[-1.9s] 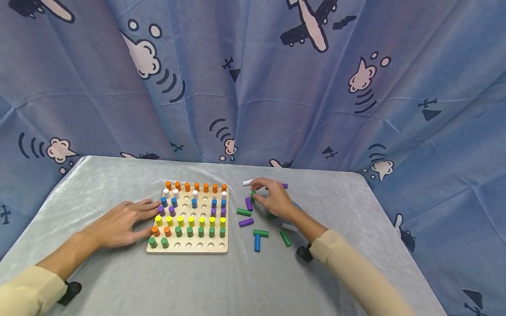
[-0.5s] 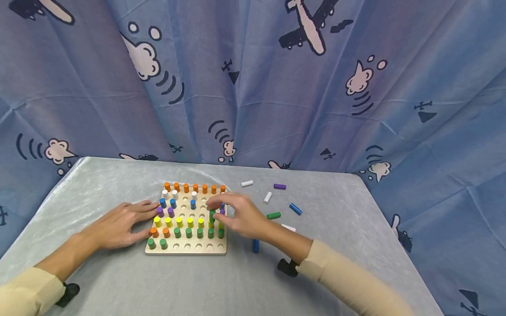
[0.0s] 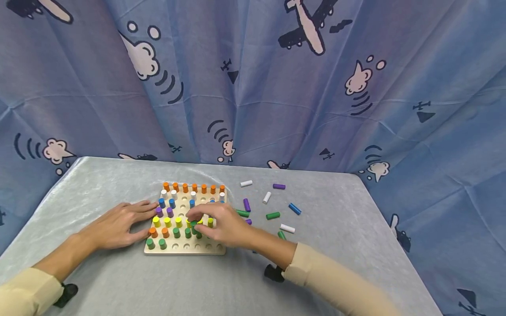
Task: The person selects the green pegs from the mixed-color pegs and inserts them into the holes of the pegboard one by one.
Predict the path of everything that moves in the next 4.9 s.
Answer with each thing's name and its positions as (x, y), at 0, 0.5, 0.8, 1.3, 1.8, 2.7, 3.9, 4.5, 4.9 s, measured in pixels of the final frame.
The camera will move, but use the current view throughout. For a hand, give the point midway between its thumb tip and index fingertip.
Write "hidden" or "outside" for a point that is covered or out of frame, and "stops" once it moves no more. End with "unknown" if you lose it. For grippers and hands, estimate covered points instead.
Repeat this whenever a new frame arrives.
green peg: (194, 227) (184, 235) (180, 240) (175, 242) stops
right hand: (199, 223) (188, 233) (184, 237) (180, 238) (177, 238) (200, 228) (285, 210) stops

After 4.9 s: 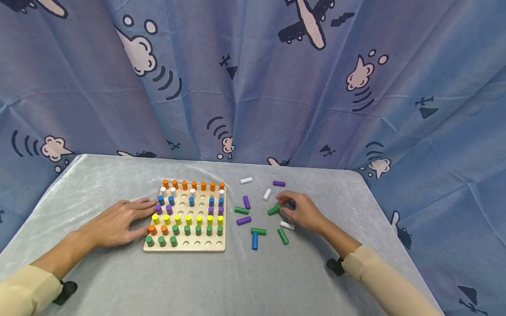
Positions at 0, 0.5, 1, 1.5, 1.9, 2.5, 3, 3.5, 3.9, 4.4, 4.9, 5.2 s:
green peg: (274, 210) (270, 211) (262, 211) (242, 218) (230, 225) (203, 234) (188, 238) (185, 241) stops
right hand: (286, 204) (277, 206) (270, 206) (249, 214) (238, 220) (211, 229) (196, 233) (191, 235) (191, 235) (192, 235) (205, 230) (231, 221)

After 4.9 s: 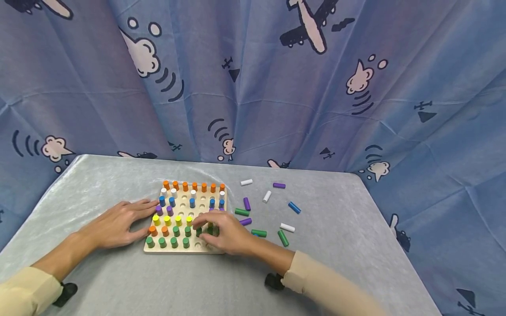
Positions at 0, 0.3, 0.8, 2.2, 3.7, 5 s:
green peg: (283, 238) hidden hidden (284, 237) (276, 230) (238, 232)
right hand: (206, 231) (232, 222) (270, 227) (292, 237) (282, 228) (243, 233)

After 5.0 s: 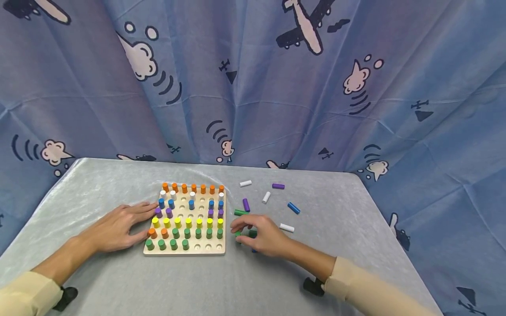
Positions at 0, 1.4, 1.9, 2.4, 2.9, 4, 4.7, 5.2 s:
green peg: (237, 233) (197, 242) stops
right hand: (242, 234) (200, 239) (199, 239) (199, 240) (208, 233) (268, 233) (270, 231) (265, 224)

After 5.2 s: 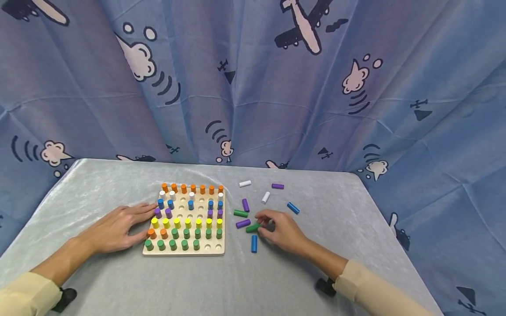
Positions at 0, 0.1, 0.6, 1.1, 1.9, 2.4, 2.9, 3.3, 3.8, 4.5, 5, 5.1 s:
green peg: (253, 227) (252, 226) (241, 229) (230, 233) (210, 241) (208, 243) stops
right hand: (265, 224) (262, 223) (248, 225) (236, 230) (218, 236) (215, 238) (214, 239) (219, 234) (248, 214) stops

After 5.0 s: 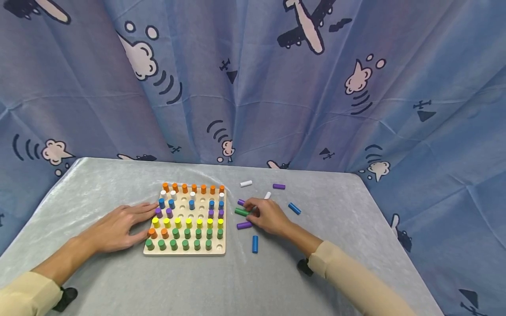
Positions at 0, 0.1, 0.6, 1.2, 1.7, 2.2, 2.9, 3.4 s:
green peg: (242, 212) (242, 212) (243, 212) (246, 214) (237, 224) (229, 233) (221, 243) (219, 243)
right hand: (253, 213) (253, 213) (255, 211) (255, 210) (245, 220) (237, 228) (227, 238) (225, 240)

